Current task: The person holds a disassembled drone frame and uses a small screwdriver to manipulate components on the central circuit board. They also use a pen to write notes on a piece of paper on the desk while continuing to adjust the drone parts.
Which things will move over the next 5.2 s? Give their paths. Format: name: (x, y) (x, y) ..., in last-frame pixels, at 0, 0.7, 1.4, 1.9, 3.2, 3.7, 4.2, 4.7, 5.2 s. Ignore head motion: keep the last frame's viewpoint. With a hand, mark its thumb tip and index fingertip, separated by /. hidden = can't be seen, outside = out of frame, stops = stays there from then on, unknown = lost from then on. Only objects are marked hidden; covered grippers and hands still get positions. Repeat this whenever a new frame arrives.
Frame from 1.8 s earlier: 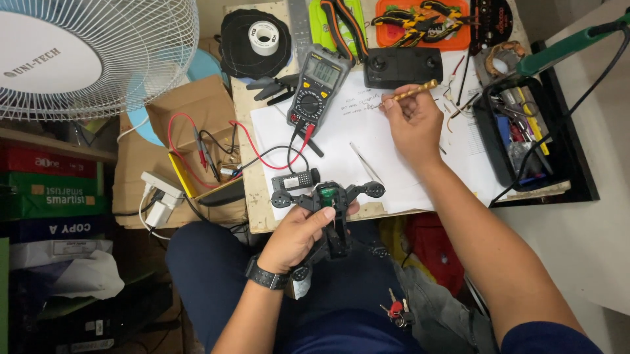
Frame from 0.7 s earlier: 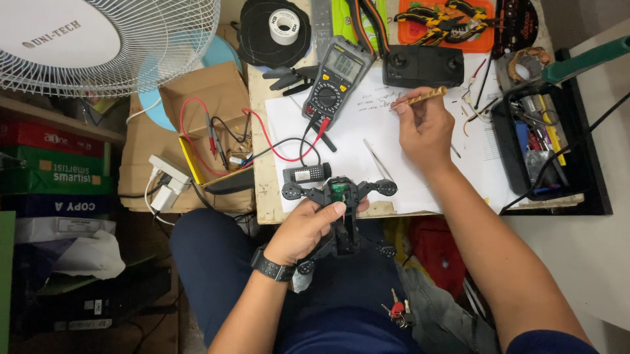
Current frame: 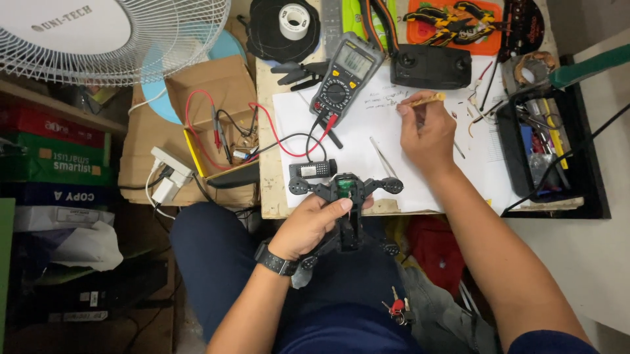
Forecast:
small gold screwdriver: (420, 100) (420, 97) (421, 97) (427, 97) (419, 116) (364, 172) (358, 179) (352, 175) (343, 172)
left hand: (357, 197)/(362, 198) (357, 196)/(363, 196) (357, 195)/(363, 194) (361, 194)/(368, 189) (357, 198)/(361, 175) (353, 203)/(352, 172) (350, 203)/(348, 176) (351, 198)/(349, 171) (351, 201)/(348, 177)
right hand: (407, 105)/(414, 102) (408, 102)/(415, 99) (409, 103)/(413, 100) (412, 104)/(415, 98) (394, 120)/(401, 116) (352, 178)/(350, 172) (347, 180)/(344, 174) (344, 179)/(338, 167) (343, 177)/(346, 145)

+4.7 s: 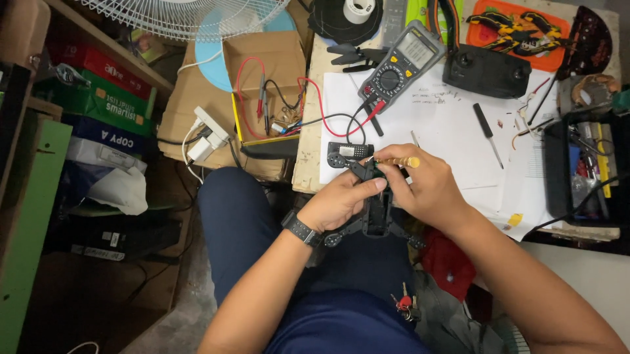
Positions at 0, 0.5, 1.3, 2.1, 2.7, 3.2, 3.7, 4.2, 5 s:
black drone frame with green circuit board: (376, 199) (376, 200) (378, 199) (379, 200) (380, 199) (379, 202) (381, 197) (388, 204) (385, 200)
small gold screwdriver: (391, 161) (385, 156) (382, 163) hidden hidden hidden (504, 87) (471, 103) (444, 104)
left hand: (382, 186)/(383, 161) (380, 190)/(380, 168) (379, 187)/(380, 166) (377, 189)/(378, 168) (375, 191)/(377, 171) (373, 190)/(377, 170) (386, 188)/(393, 162) (397, 190)/(402, 173) (393, 187)/(403, 180)
right hand: (383, 164)/(380, 151) (383, 162)/(395, 128) (384, 166)/(378, 158) (385, 165)/(378, 154) (384, 165)/(370, 156) (379, 171)/(367, 164) (498, 98)/(492, 90) (461, 109)/(462, 103) (443, 108)/(443, 100)

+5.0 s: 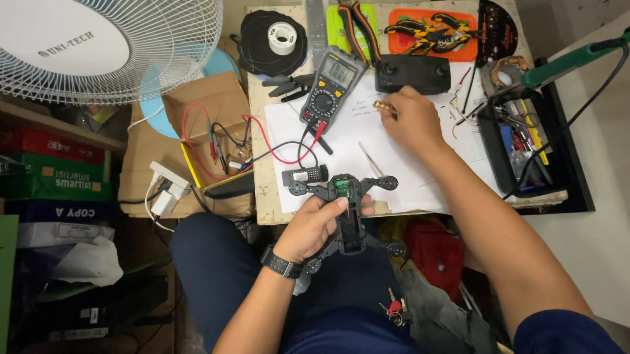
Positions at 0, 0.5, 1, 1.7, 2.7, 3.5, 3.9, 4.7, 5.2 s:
small gold screwdriver: (386, 108) (385, 125) (422, 99) (411, 101) (394, 110) (390, 113) (388, 115) (387, 117) (382, 157)
right hand: (385, 112)/(384, 105) (385, 129)/(385, 125) (423, 94)/(408, 95) (397, 111)/(402, 99) (382, 121)/(385, 112) (379, 123)/(384, 115) (378, 124)/(383, 118) (379, 125)/(381, 118) (372, 165)/(374, 158)

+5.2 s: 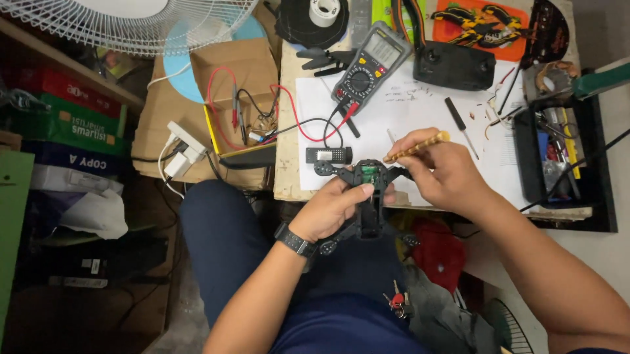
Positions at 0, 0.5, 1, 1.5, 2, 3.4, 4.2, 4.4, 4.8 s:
black drone frame with green circuit board: (369, 199) (371, 201) (371, 203) (370, 201) (373, 203) (371, 202) (362, 202) (355, 205) (358, 210)
small gold screwdriver: (416, 148) (402, 155) (401, 157) (402, 160) (404, 161) (398, 159) (372, 161) (364, 166) (370, 167)
left hand: (380, 187)/(385, 168) (377, 188)/(380, 169) (381, 187)/(387, 174) (382, 184)/(388, 173) (371, 186)/(375, 174) (366, 186)/(368, 176) (357, 185)/(363, 170) (347, 193)/(352, 179) (365, 191)/(369, 175)
right hand: (404, 155)/(407, 148) (393, 162)/(392, 154) (395, 165)/(388, 160) (389, 168)/(385, 160) (402, 163)/(404, 141) (392, 160)/(401, 140) (383, 166)/(376, 152) (377, 168)/(369, 153) (374, 165)/(369, 153)

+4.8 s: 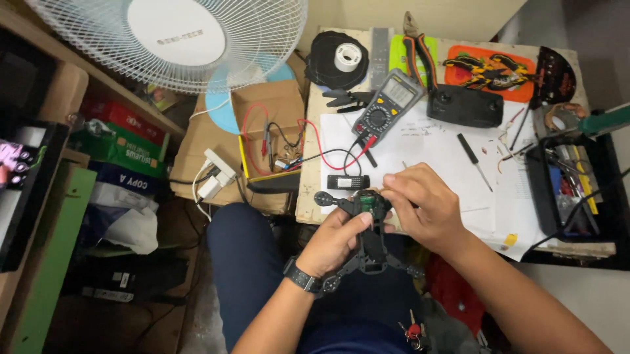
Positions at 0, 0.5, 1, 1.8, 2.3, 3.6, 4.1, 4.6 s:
black drone frame with green circuit board: (371, 231) (357, 217) (350, 214) (327, 199) (283, 215) (289, 245) (287, 255) (288, 258)
small gold screwdriver: (382, 190) (439, 153) (444, 174) stops
small black vented drone cover: hidden hidden hidden hidden hidden (296, 190) (277, 207) (284, 211)
left hand: (378, 214)/(383, 201) (350, 199)/(364, 194) (342, 193)/(358, 186) (323, 187)/(319, 154) (281, 218)/(277, 171) (286, 244)/(300, 200) (279, 261)/(302, 220) (283, 266)/(301, 223)
right hand: (386, 189)/(381, 177) (443, 168)/(439, 138) (382, 216)/(371, 200) (358, 185)/(344, 174) (307, 161)/(305, 166) (307, 199)/(296, 176) (287, 194)/(267, 189) (289, 206)/(273, 194)

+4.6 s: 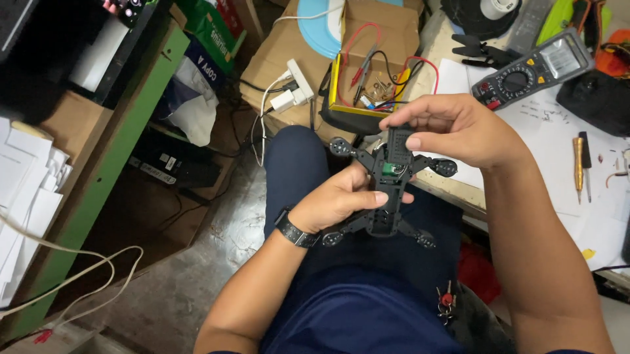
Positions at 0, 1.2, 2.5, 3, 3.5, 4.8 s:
black drone frame with green circuit board: (387, 194) (393, 201) (381, 201) (376, 205) (387, 208) (386, 201)
small black vented drone cover: (399, 146) (401, 148) (391, 158) (386, 162) (399, 157) (408, 158)
left hand: (386, 199)/(406, 165) (402, 196)/(411, 174) (383, 206)/(395, 168) (376, 208)/(392, 169) (389, 205)/(410, 186) (401, 191)/(406, 150)
right hand: (408, 142)/(392, 124) (408, 146)/(394, 122) (398, 155)/(389, 131) (389, 163)/(384, 140) (405, 152)/(394, 126) (418, 170)/(427, 147)

